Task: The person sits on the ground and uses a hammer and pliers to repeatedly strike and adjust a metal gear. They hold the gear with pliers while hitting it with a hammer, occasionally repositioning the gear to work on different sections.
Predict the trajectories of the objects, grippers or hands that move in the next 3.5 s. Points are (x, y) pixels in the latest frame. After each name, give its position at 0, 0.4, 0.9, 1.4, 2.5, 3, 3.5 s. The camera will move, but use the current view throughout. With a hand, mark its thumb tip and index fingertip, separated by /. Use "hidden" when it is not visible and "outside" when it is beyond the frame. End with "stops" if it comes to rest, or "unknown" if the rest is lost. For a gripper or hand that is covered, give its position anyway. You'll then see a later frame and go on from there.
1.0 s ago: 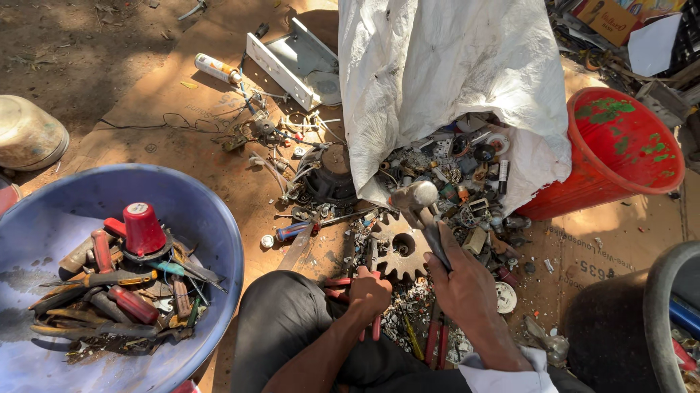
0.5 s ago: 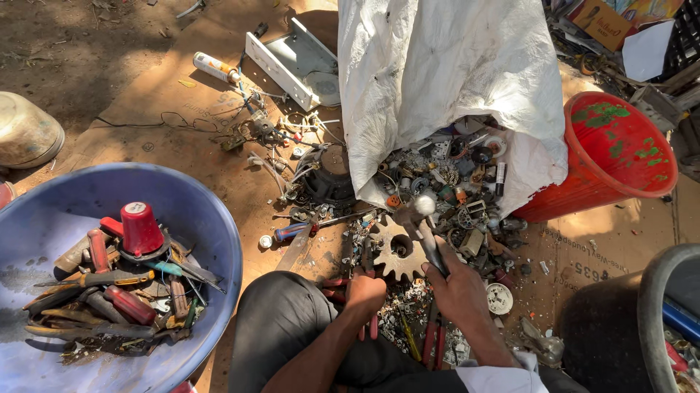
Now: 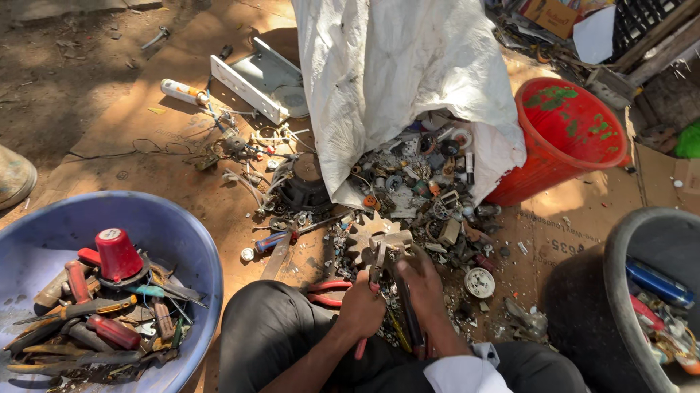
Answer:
red-handled pliers: (372, 286) (380, 304) (374, 319) (372, 320) (378, 311) (363, 305) (354, 302)
small dark round scrap part: hidden hidden (408, 310) (392, 318) (392, 313) (389, 314) hidden
left hand: (377, 295)/(373, 285) (387, 315)/(381, 301) (389, 339)/(387, 330) (391, 331)/(389, 315) (385, 320)/(385, 295) (382, 316)/(379, 294) (374, 313)/(371, 296)
right hand: (402, 266)/(408, 250) (413, 279)/(412, 268) (421, 317)/(426, 290) (409, 312)/(407, 305) (402, 312)/(395, 303) (401, 319)/(392, 300) (396, 283)/(391, 279)

